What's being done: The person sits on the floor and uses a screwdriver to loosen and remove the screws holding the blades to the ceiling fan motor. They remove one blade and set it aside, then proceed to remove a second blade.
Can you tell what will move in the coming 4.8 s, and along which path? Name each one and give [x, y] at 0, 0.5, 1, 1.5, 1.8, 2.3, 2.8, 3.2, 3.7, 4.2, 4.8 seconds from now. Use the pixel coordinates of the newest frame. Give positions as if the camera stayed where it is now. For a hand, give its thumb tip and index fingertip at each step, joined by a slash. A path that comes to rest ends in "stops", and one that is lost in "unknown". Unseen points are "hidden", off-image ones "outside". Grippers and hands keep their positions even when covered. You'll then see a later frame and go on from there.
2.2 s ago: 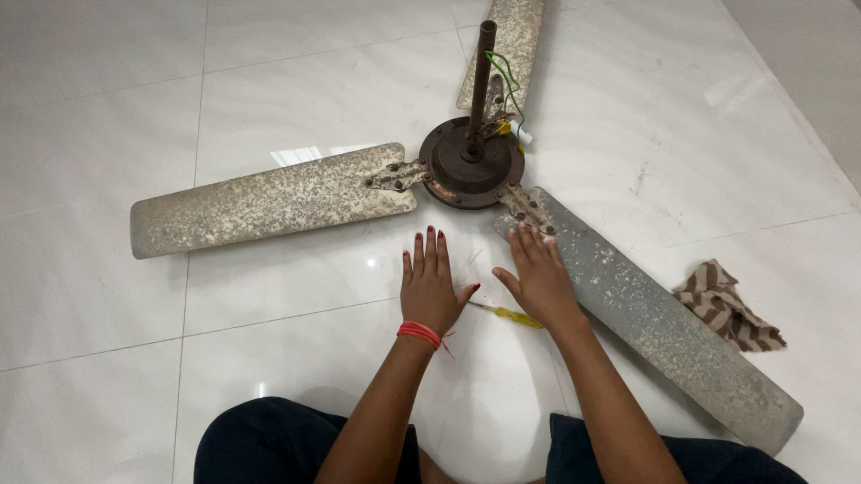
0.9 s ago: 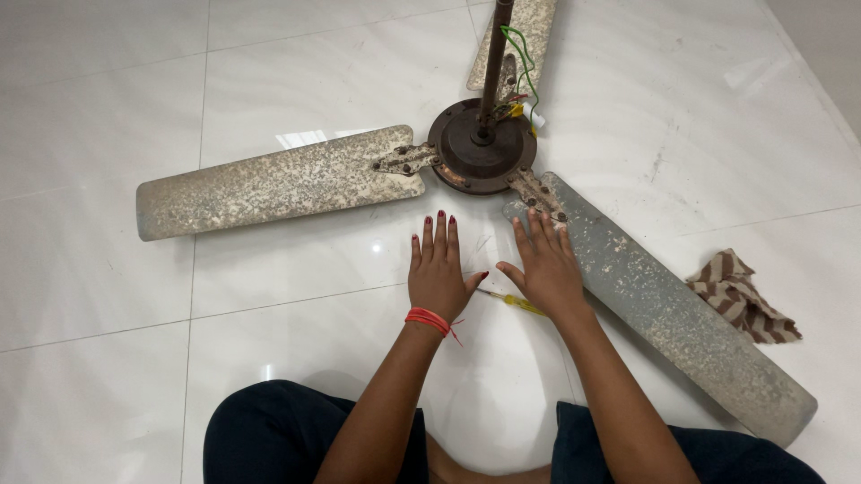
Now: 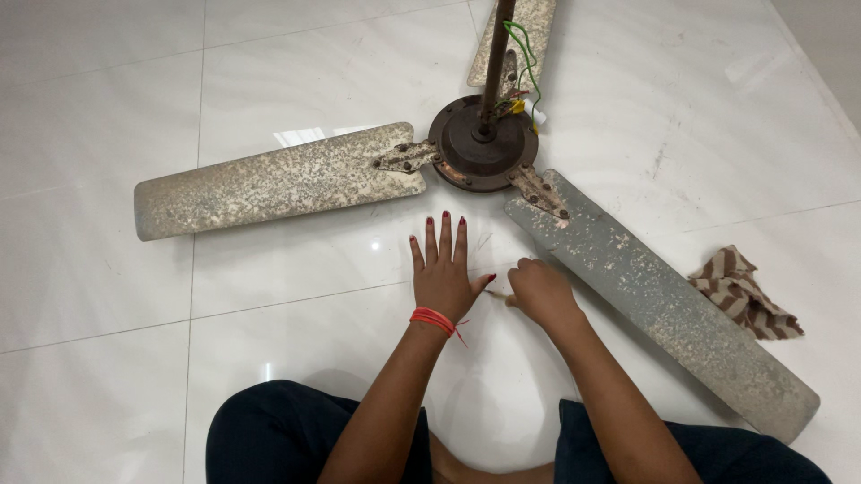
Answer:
yellow-handled screwdriver: [507, 298] [511, 258] [573, 219] [645, 234] [640, 232] [636, 229] [559, 192] [526, 163] [523, 164] [534, 153] hidden
left hand: [491, 278]/[458, 219] [494, 280]/[464, 220] [497, 276]/[462, 219] [503, 283]/[465, 225] [512, 290]/[475, 232] [515, 298]/[478, 236] [506, 307]/[493, 236] [537, 261]/[489, 214] [533, 285]/[513, 227] [541, 288]/[519, 230] [543, 290]/[520, 232]
right hand: [511, 305]/[519, 290] [514, 269]/[522, 266] [570, 221]/[576, 214] [648, 240]/[653, 238] [642, 240]/[649, 234] [639, 237]/[650, 226] [569, 198]/[569, 186] [534, 156]/[539, 153] [528, 154]/[533, 152] [544, 144]/[539, 142] [519, 150]/[522, 144]

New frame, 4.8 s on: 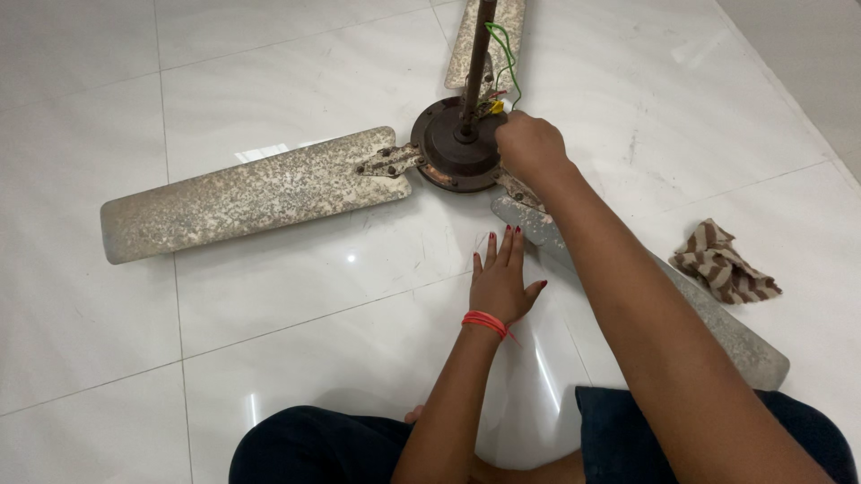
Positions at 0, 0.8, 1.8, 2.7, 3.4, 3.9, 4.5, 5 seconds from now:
yellow-handled screwdriver: hidden hidden [518, 155] hidden hidden [507, 125] hidden hidden
left hand: [543, 284]/[517, 229] [538, 290]/[526, 233] [539, 294]/[527, 237] [533, 286]/[522, 229] [532, 285]/[520, 226] [474, 245]/[443, 194] [348, 206]/[356, 162] [364, 231]/[365, 187]
right hand: [510, 149]/[512, 143] [524, 143]/[525, 141] [538, 170]/[527, 158] [521, 168]/[533, 159] [515, 148]/[518, 151] [520, 151]/[519, 150] [515, 149]/[514, 150] [532, 148]/[532, 150]

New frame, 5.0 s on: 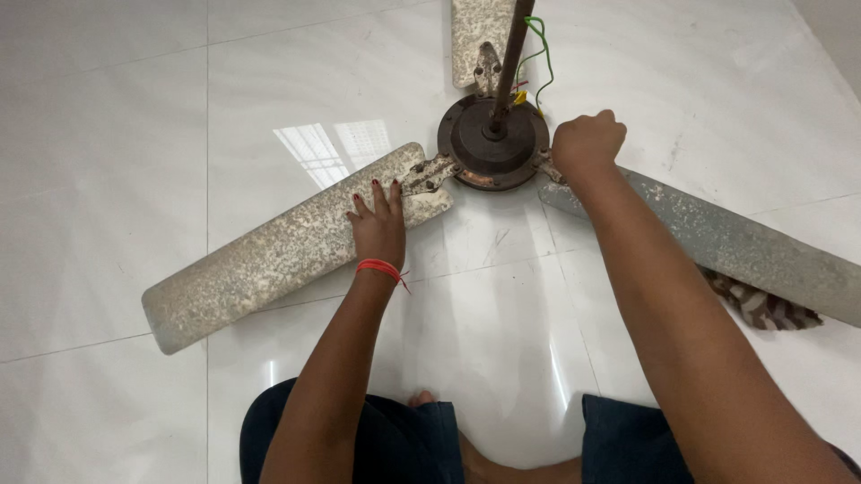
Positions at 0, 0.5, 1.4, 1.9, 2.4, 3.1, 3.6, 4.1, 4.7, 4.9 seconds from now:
yellow-handled screwdriver: hidden hidden hidden [544, 114] hidden hidden hidden hidden [555, 173] [554, 176]
left hand: [390, 225]/[392, 181] [366, 273]/[365, 194] [382, 271]/[389, 190] [378, 273]/[391, 191] [380, 273]/[391, 192] [395, 220]/[433, 174] [396, 221]/[434, 175] [397, 228]/[434, 181] [501, 271]/[473, 212] [504, 232]/[486, 179]
right hand: [569, 145]/[568, 147] [569, 142]/[568, 147] [574, 140]/[575, 142] [562, 146]/[564, 148] [574, 145]/[573, 149] [546, 139]/[547, 140] [528, 155]/[540, 157] [559, 157]/[561, 156] [562, 176]/[560, 168] [557, 182]/[558, 174]

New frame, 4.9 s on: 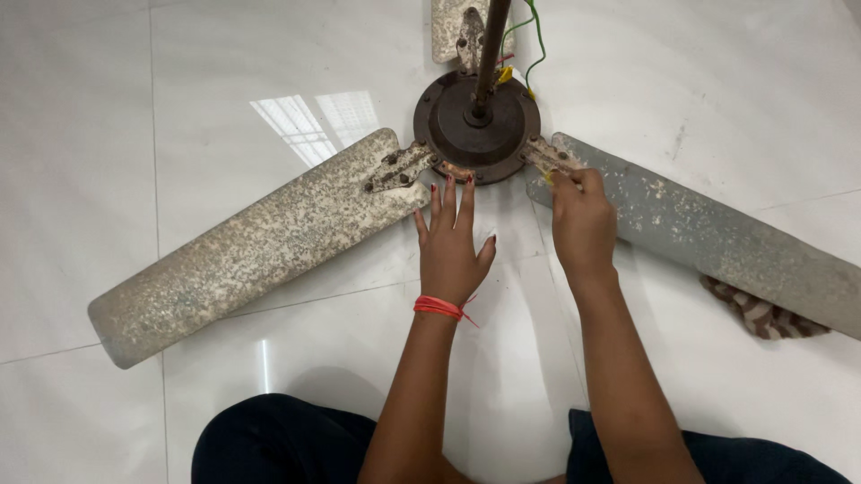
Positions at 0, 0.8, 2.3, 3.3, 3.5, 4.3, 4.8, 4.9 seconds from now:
yellow-handled screwdriver: [549, 176] [554, 135] [553, 127] [550, 114] [546, 127] [544, 125] [545, 125] [558, 118]
right hand: [552, 183]/[553, 173] [553, 125]/[577, 121] [559, 109]/[559, 92] [536, 120]/[543, 98] [547, 115]/[548, 97] [547, 113]/[542, 94] [544, 111]/[549, 87] [563, 106]/[569, 79]

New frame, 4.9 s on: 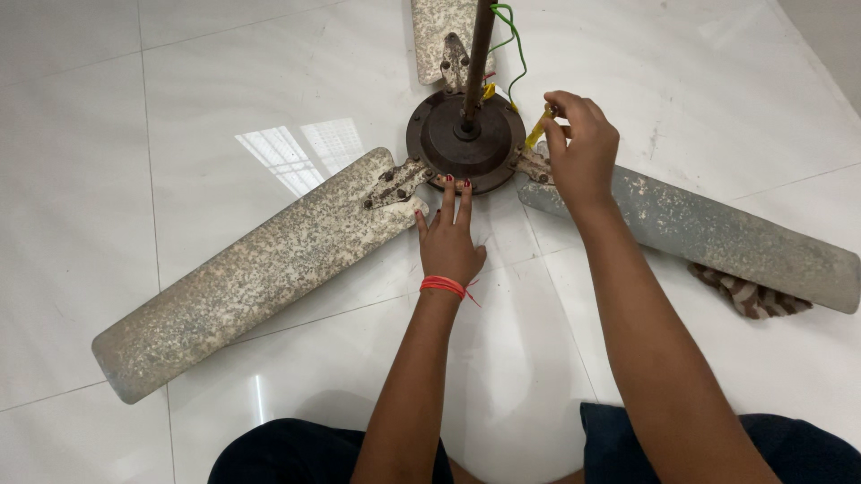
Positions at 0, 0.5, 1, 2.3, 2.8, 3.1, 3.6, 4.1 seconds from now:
right hand: [544, 118]/[548, 94] [541, 124]/[537, 103] [539, 118]/[547, 95] [546, 120]/[535, 105] [548, 123]/[548, 95] [545, 124]/[532, 103] [546, 131]/[548, 108] [538, 137]/[542, 120]

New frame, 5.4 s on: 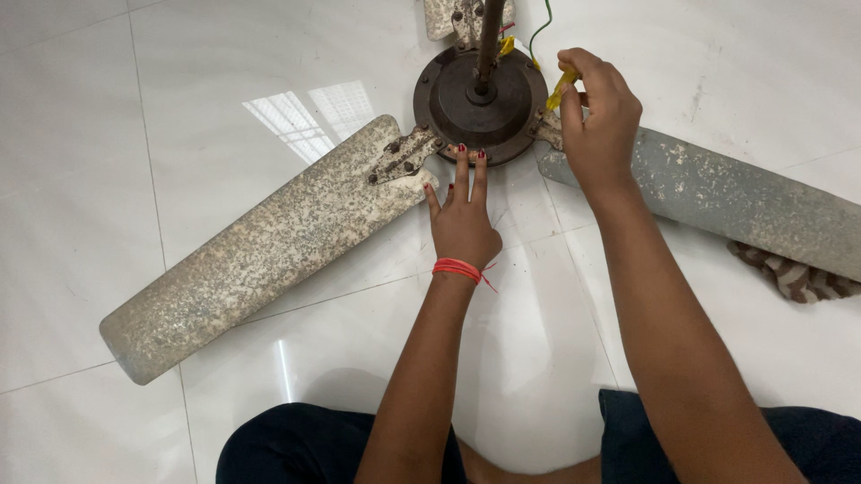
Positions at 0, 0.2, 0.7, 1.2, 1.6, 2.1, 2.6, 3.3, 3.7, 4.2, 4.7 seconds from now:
yellow-handled screwdriver: [560, 90] [555, 92] [558, 95] [556, 94] [550, 88] [563, 95] [552, 89] [557, 93] [556, 93] [543, 97] [550, 97]
right hand: [564, 81]/[562, 50] [552, 82]/[558, 59] [557, 85]/[560, 61] [557, 85]/[567, 61] [532, 103]/[547, 66] [565, 99]/[562, 70] [537, 104]/[542, 71] [547, 85]/[551, 59] [550, 86]/[563, 67] [536, 90]/[546, 66] [541, 80]/[559, 63]

